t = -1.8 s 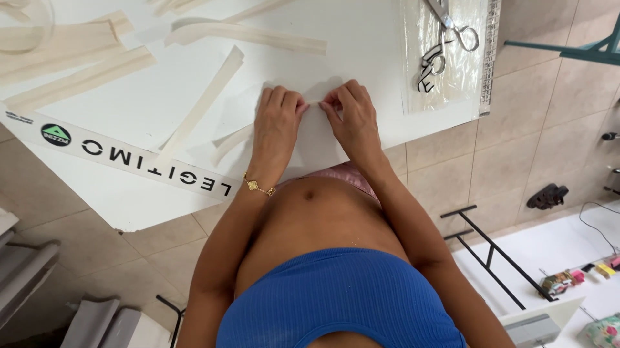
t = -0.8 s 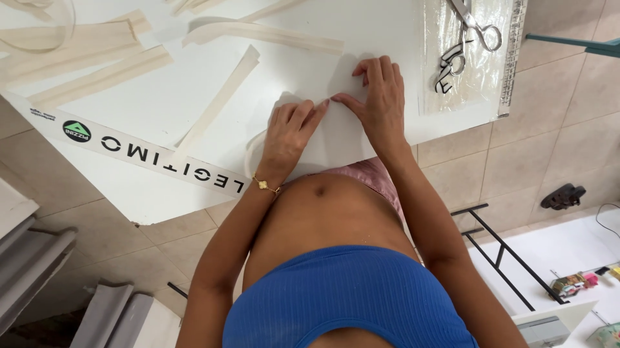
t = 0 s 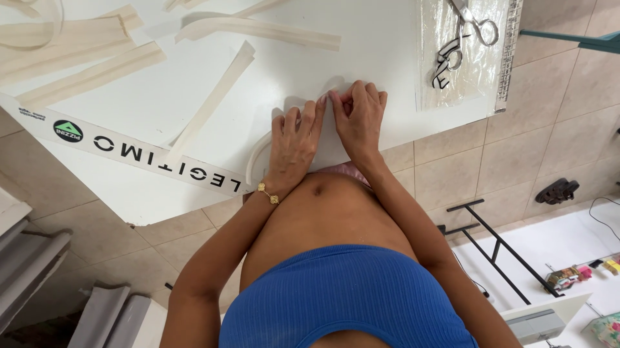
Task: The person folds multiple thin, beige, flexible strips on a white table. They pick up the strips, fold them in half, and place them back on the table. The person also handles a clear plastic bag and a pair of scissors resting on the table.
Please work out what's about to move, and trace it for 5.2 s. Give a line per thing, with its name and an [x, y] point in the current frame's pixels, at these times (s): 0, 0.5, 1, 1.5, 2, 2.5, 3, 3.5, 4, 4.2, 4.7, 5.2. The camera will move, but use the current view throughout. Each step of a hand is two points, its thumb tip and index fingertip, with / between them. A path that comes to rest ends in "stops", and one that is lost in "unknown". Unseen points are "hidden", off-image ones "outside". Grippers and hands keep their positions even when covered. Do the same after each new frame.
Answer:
thin beige folded strip: [267, 138] [268, 143] [307, 108] [306, 106] [303, 109] [287, 128] [292, 126] [292, 127] [300, 120] [298, 122] [297, 125] [297, 127]
left hand: [305, 118]/[322, 99] [304, 120]/[323, 99] [303, 111]/[300, 109] [298, 110]/[298, 108] [298, 108]/[293, 107] [301, 112]/[314, 97] [302, 114]/[320, 94] [302, 115]/[321, 90] [297, 116]/[305, 86] [302, 134]/[295, 130] [297, 126]/[290, 134] [297, 131]/[289, 137]
right hand: [331, 92]/[342, 104] [338, 104]/[331, 93] [330, 110]/[317, 95] [326, 112]/[308, 99] [324, 113]/[306, 98] [336, 109]/[309, 102] [316, 99]/[327, 113] [323, 92]/[333, 107] [314, 135]/[301, 118] [315, 131]/[299, 116] [319, 131]/[295, 121] [320, 130]/[292, 122]

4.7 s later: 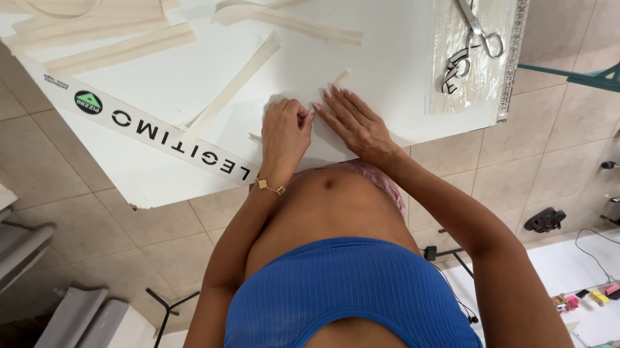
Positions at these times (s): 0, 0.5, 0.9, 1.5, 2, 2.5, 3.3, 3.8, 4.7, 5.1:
thin beige folded strip: [314, 111] [313, 113] [310, 114] [311, 113] [307, 115] [310, 114] [307, 119] [304, 119] [300, 112] [299, 116]
left hand: [311, 115]/[304, 121] [312, 119]/[303, 124] [310, 126]/[325, 101] [305, 120]/[304, 103] [307, 120]/[324, 99] [310, 125]/[333, 80] [303, 126]/[330, 89] [302, 124]/[298, 125] [295, 119]/[289, 128] [291, 122]/[287, 129]
right hand: [335, 116]/[313, 104] [336, 116]/[310, 106] [339, 117]/[308, 111] [340, 123]/[309, 114] [336, 117]/[319, 109] [323, 91]/[337, 106] [316, 127]/[310, 123] [321, 128]/[301, 112] stops

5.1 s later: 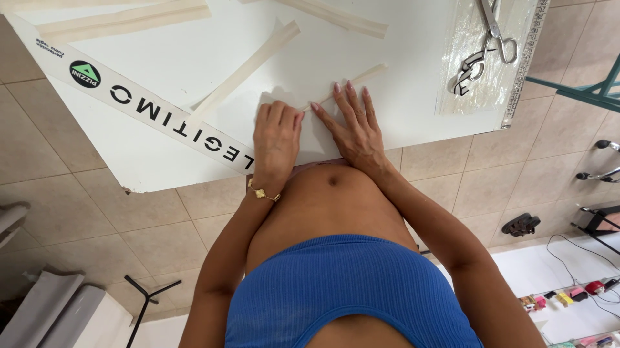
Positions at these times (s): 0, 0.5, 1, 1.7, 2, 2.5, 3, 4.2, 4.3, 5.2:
thin beige folded strip: [310, 107] [308, 107] [317, 104] [324, 100] [322, 101] [324, 98] [321, 98] [303, 132] [303, 137] [319, 158]
left hand: [301, 113]/[297, 120] [292, 118]/[285, 126] [303, 132]/[305, 112] [307, 115]/[324, 99] [309, 118]/[326, 99] [309, 122]/[335, 88] [307, 124]/[338, 79] [300, 141]/[266, 97] [303, 146]/[251, 84] [319, 158]/[306, 103]
right hand: [333, 120]/[312, 103] [328, 120]/[310, 102] [328, 121]/[303, 107] [327, 124]/[313, 110] [327, 127]/[303, 112] [329, 92]/[341, 100] [341, 96]/[350, 99] [296, 137]/[302, 135] [299, 148]/[303, 146] [324, 178]/[322, 172]

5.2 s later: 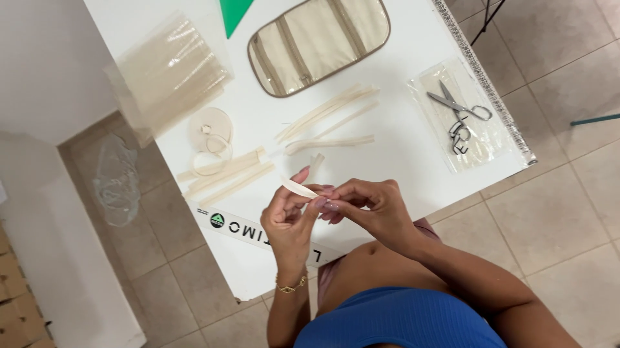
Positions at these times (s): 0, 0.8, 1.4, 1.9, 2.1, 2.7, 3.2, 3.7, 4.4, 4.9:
thin beige folded strip: [323, 198] [321, 203] [319, 201] [322, 199] [323, 199] [329, 186] [370, 179] [372, 165] [368, 157] [368, 156]
left hand: [324, 199]/[307, 174] [301, 192]/[302, 188] [296, 189]/[295, 186] [290, 185]/[287, 188] [290, 188]/[288, 192] [303, 172]/[299, 178] [353, 207]/[353, 198] [367, 192]/[368, 190] [375, 207]/[371, 171] [374, 207]/[368, 162]
right hand: [327, 207]/[327, 205] [332, 212]/[329, 210] [333, 212]/[330, 211] [336, 209]/[334, 205] [337, 208]/[334, 205] [342, 192]/[339, 191] [372, 183]/[374, 178] [365, 170]/[362, 172] [369, 193]/[375, 188] [368, 178]/[378, 181]

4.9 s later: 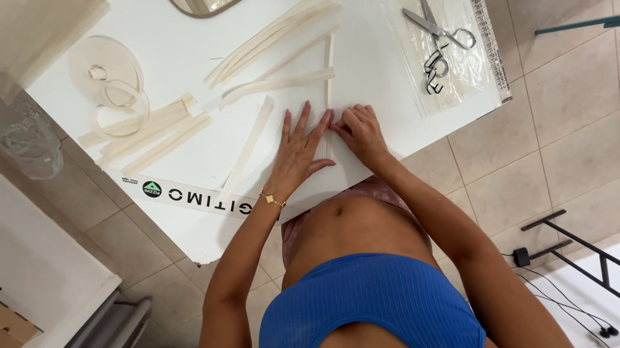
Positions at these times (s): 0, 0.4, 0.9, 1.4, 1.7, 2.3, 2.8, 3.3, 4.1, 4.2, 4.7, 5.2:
thin beige folded strip: [329, 102] [330, 101] [330, 103] [325, 105] [323, 105] [330, 120] [254, 39] [231, 29] hidden hidden hidden hidden
thin beige flexible strip: [277, 84] [277, 84] [277, 84] [277, 84] [277, 84] [277, 84] [277, 84] [266, 89] [370, 169] [387, 149] [417, 137] [424, 141]
left hand: [337, 161]/[330, 112] [336, 164]/[331, 113] [335, 163]/[332, 113] [337, 165]/[328, 110] [336, 166]/[327, 111] [307, 161]/[322, 137] [294, 169]/[301, 160] [285, 161]/[276, 142] [300, 39]/outside [306, 52]/[285, 12] [456, 146]/[455, 133] [460, 160]/[452, 175]
right hand: [330, 126]/[342, 129] [329, 131]/[340, 134] [329, 137]/[338, 139] [329, 118]/[342, 118] [323, 84]/[339, 84] [340, 116]/[336, 98] [295, 39]/[301, 34] [308, 97]/[311, 81] [423, 152]/[425, 144] [431, 147]/[436, 126] [451, 133]/[459, 122] [457, 140]/[468, 133]

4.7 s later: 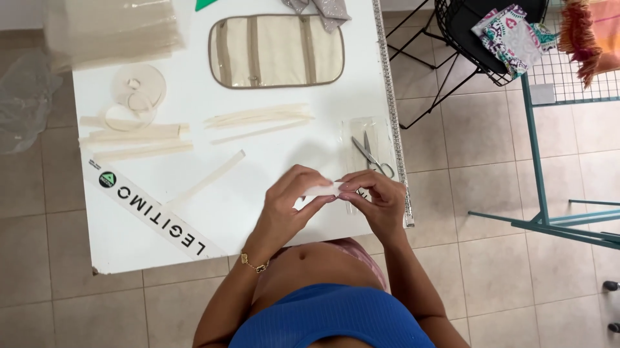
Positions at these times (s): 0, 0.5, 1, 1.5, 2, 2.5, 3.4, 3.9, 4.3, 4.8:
thin beige flexible strip: [320, 191] [317, 188] [318, 185] [301, 185] [256, 195] [248, 187] [254, 191] [254, 197] stops
left hand: [334, 195]/[332, 183] [324, 190]/[315, 194] [328, 187]/[331, 179] [321, 177]/[321, 176] [211, 218]/[210, 217] [292, 206]/[281, 177] [293, 192]/[282, 169] [295, 191]/[281, 167] [291, 192]/[281, 170] [269, 179]/[264, 178]
right hand: [339, 195]/[345, 188] [335, 191]/[342, 188] [340, 188]/[359, 188] [328, 173]/[347, 168] [289, 172]/[295, 167] [286, 168]/[290, 161] [298, 162]/[302, 160] [292, 163]/[299, 168] [284, 177]/[279, 163] [287, 181]/[273, 170]

